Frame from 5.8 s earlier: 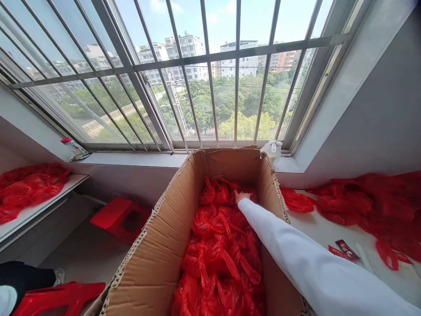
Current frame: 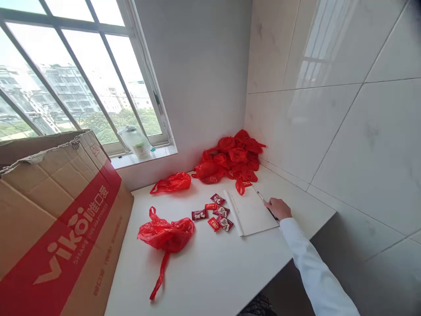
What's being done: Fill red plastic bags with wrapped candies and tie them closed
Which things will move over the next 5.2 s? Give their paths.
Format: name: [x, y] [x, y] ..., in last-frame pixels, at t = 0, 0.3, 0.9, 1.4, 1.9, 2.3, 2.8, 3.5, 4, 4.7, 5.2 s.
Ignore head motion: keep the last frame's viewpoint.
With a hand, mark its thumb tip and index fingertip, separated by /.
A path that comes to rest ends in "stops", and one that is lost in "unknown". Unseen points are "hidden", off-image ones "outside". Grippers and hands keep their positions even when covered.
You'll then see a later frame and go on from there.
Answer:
black and clear pen: [264, 202] [260, 215] [294, 206] [260, 209] [265, 215] [265, 217] [264, 215] [266, 213] [269, 225] [248, 233] [243, 225]
black pen cap: [275, 217] [251, 233] [252, 261] [273, 275] [279, 292] [283, 298] [281, 295] [279, 293] [239, 249] [236, 248] [238, 239]
right hand: [266, 200]/[270, 205] [256, 213]/[257, 219] [281, 201]/[281, 208] [242, 203]/[247, 205] [244, 207]/[246, 212] [243, 207]/[245, 212] [244, 207]/[246, 212] [245, 205]/[247, 210] [252, 208]/[246, 218] [231, 216]/[223, 226] [227, 219]/[221, 222]

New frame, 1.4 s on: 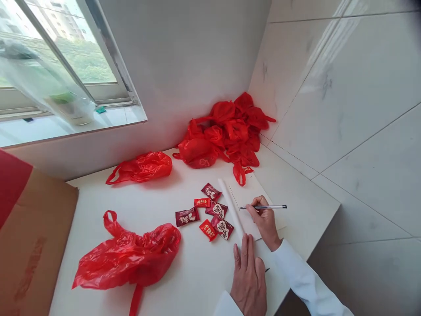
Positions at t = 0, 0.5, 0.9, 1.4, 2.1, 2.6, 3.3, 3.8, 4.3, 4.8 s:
red plastic bag with candies: [130, 258] [130, 258] [130, 258] [130, 258] [130, 258] [130, 258] [130, 258] [130, 258] [145, 269] [122, 272]
black and clear pen: [264, 207] [268, 213] [268, 216] [267, 214] [270, 211] [288, 243] [257, 251] [248, 238] [271, 185] [271, 188]
black pen cap: [267, 269] [273, 287] [276, 292] [275, 290] [274, 288] [234, 249] [231, 250] [231, 237] [256, 215] [278, 197]
left hand: [252, 264]/[260, 270] [253, 263]/[261, 275] [255, 268]/[262, 277] [253, 265]/[261, 276] [254, 268]/[263, 277] [236, 248]/[242, 239] [229, 264]/[230, 242] [227, 270]/[221, 244] [156, 294]/[147, 261] [81, 297]/[112, 265]
right hand: [246, 205]/[252, 207] [248, 209]/[250, 215] [247, 209]/[249, 214] [247, 208]/[250, 215] [248, 206]/[251, 212] [276, 230]/[266, 244] [243, 241]/[227, 253] [231, 238]/[219, 237] [265, 185]/[269, 181] [128, 289]/[128, 259]

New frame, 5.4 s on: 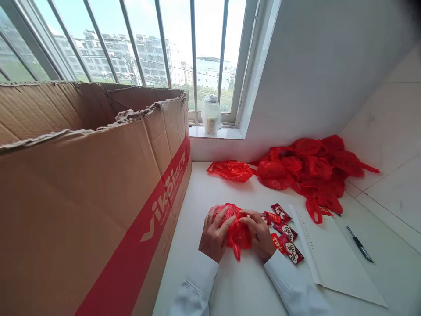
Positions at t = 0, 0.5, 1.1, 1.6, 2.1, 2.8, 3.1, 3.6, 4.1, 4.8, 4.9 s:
red plastic bag with candies: [235, 228] [231, 226] [234, 218] [236, 229] [236, 232] [233, 246] [225, 243] [229, 236] [230, 235] [233, 241] [236, 242]
left hand: [228, 227]/[236, 217] [228, 220]/[230, 220] [226, 219]/[220, 210] [201, 211]/[198, 206] [228, 203]/[229, 201] unknown
right hand: [248, 224]/[237, 222] [244, 219]/[239, 217] [252, 217]/[251, 206] [270, 216]/[269, 210] [240, 205]/[231, 205] [246, 270]/[241, 219] [248, 262]/[245, 211] [236, 251]/[240, 217] [248, 246]/[243, 218] [252, 244]/[260, 253] [255, 246]/[255, 242]

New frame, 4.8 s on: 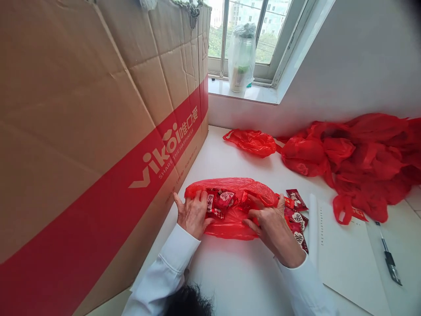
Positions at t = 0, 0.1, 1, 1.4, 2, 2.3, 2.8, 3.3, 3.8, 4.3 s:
red plastic bag with candies: [229, 208] [231, 209] [226, 203] [226, 203] [223, 203] [223, 203] [221, 201] [219, 194] [225, 195] [225, 195]
small red wrapped candy: hidden hidden hidden hidden hidden hidden hidden hidden [300, 191] [279, 182]
left hand: [209, 217]/[209, 199] [211, 217]/[210, 196] [204, 202]/[206, 193] [204, 203]/[207, 197] [204, 204]/[207, 199] [204, 204]/[207, 198] [211, 211]/[218, 202] [212, 200]/[215, 189] [215, 200]/[218, 194] [212, 197]/[217, 190]
right hand: [246, 216]/[252, 226] [249, 218]/[250, 215] [248, 190]/[240, 188] [252, 196]/[239, 188] [240, 200]/[236, 195] [248, 200]/[238, 196] [225, 191]/[228, 189] [226, 189]/[226, 187] [294, 189]/[292, 187] [281, 220]/[282, 218]

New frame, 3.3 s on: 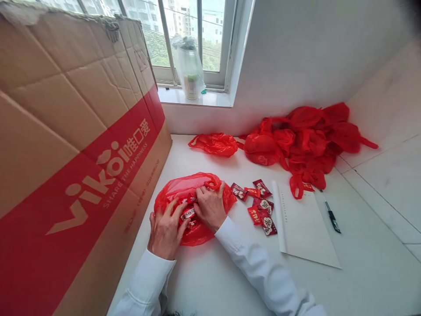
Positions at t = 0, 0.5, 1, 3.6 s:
red plastic bag with candies: [192, 208] [198, 207] [195, 208] [208, 190]
small red wrapped candy: hidden [261, 186] [246, 180] hidden
left hand: [185, 217]/[187, 204] [188, 215]/[191, 207] [181, 214]/[187, 205] [187, 167]/[196, 166]
right hand: [198, 201]/[198, 198] [254, 186]/[253, 184] [253, 216]/[254, 213] [204, 152]/[208, 161]

